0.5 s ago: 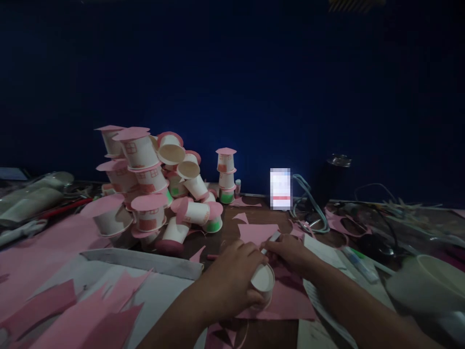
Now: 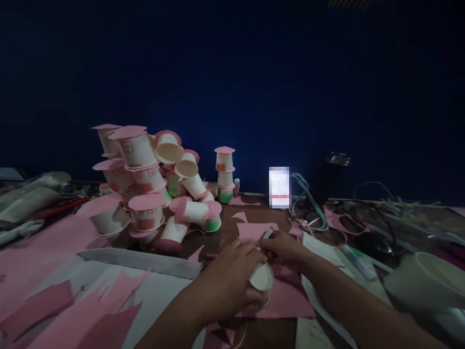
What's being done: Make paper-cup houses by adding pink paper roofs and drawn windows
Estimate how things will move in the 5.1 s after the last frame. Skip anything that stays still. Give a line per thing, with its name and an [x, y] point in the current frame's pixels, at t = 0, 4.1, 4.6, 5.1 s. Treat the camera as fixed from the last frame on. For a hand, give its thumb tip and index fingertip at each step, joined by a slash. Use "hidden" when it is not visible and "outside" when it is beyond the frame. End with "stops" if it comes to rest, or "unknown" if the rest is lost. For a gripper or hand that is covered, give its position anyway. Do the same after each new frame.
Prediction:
small white paper cup: [260, 281] [261, 281] [261, 282] [263, 272]
white marker pen: [267, 236] hidden hidden [364, 298]
left hand: [260, 302]/[270, 266] [260, 301]/[271, 266] [260, 300]/[270, 265] [264, 282]/[268, 250]

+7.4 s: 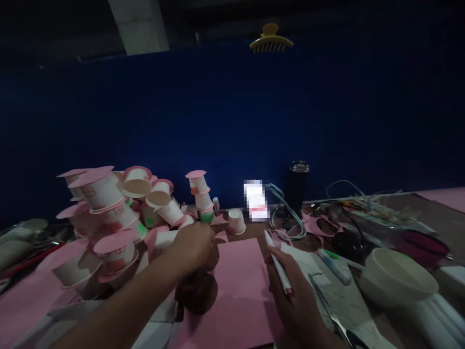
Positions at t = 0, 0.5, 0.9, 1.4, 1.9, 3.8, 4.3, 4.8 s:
white marker pen: [278, 264] [269, 267] [268, 269] [261, 272] [259, 279] hidden hidden hidden
pink paper sheet: [238, 293] [238, 293] [238, 293] [238, 293] [238, 293] [241, 282] [228, 256] [207, 231]
black-handled scissors: [336, 321] [336, 321] [336, 321] [336, 321] [336, 321] [336, 321] [305, 280] [277, 244]
red marker cap: hidden hidden [233, 269] [234, 275] [236, 281] hidden hidden hidden
right hand: [272, 269]/[269, 248] [267, 265]/[259, 256] [267, 265]/[259, 262] [259, 271]/[253, 269] [254, 276]/[250, 275] unknown

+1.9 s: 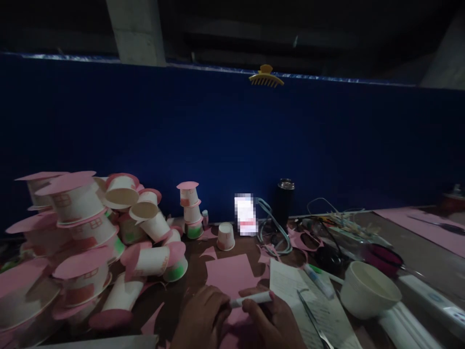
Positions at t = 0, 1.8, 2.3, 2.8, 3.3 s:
pink paper sheet: [232, 286] [231, 305] [221, 275] [199, 248] [223, 260]
black-handled scissors: [318, 332] [318, 332] [292, 294] [269, 260] [266, 279]
left hand: [226, 306]/[228, 308] [205, 290]/[202, 296] [194, 269]/[189, 262] [181, 268]/[172, 268] [200, 276]/[195, 269]

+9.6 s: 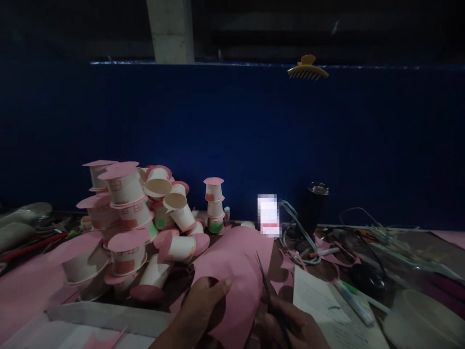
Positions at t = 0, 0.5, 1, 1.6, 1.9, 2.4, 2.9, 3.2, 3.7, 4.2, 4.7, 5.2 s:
pink paper sheet: [236, 276] [236, 276] [235, 278] [235, 278] [236, 279] [234, 281] [232, 281] [231, 281] [231, 282] [231, 286] [234, 287] [232, 292]
black-handled scissors: [270, 296] [267, 296] [266, 297] [265, 297] [267, 299] [265, 301] [266, 305] [266, 306] [266, 307] [265, 308] [267, 309] [267, 313]
left hand: [234, 277]/[214, 296] [231, 278]/[217, 293] [229, 273]/[227, 274] [227, 274]/[216, 278] [228, 275]/[214, 280] [225, 276]/[220, 272] [223, 278]/[224, 269] [222, 279]/[224, 269] [221, 281]/[225, 269] [222, 286]/[227, 268] [225, 289]/[226, 281] [220, 290]/[218, 280]
right hand: [262, 315]/[251, 295] [262, 318]/[251, 304] [261, 319]/[253, 316] [261, 320]/[249, 305] [260, 320]/[248, 302] [262, 328]/[249, 309] [263, 334]/[253, 331] [263, 334]/[254, 334] [264, 337]/[257, 341] [264, 341]/[257, 343] [264, 338]/outside [265, 348]/outside

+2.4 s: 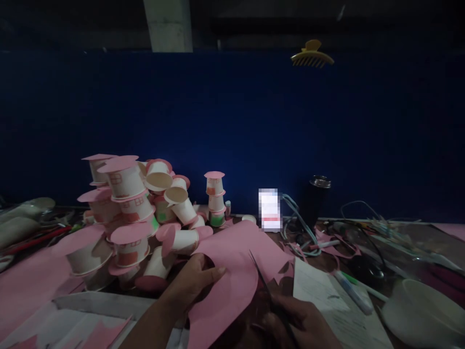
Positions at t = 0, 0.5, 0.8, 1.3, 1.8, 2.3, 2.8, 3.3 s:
pink paper sheet: [236, 271] [234, 271] [233, 272] [232, 273] [233, 276] [236, 277] [233, 282] [232, 283]
black-handled scissors: [267, 290] [268, 294] [268, 295] [268, 296] [267, 297] [269, 298] [269, 302] [268, 305]
left hand: [227, 267]/[222, 263] [225, 268]/[226, 260] [224, 270]/[225, 260] [223, 271]/[226, 261] [224, 276]/[228, 259] [227, 279]/[228, 271] [223, 280]/[220, 271] [219, 283]/[218, 277]
right hand: [264, 315]/[250, 298] [264, 321]/[254, 318] [265, 320]/[256, 321] [266, 324]/[259, 327] [265, 327]/[259, 329] [266, 324]/[267, 338] [266, 334]/outside [268, 338]/outside

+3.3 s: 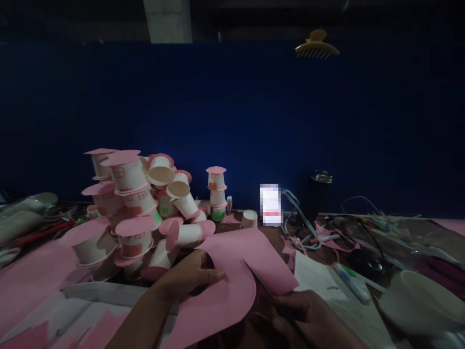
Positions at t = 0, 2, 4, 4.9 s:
black-handled scissors: [270, 294] [283, 279] [276, 271] [277, 272]
right hand: [270, 324]/[273, 340] [279, 295]/[284, 313] [271, 287]/[263, 266] [270, 291]/[266, 293]

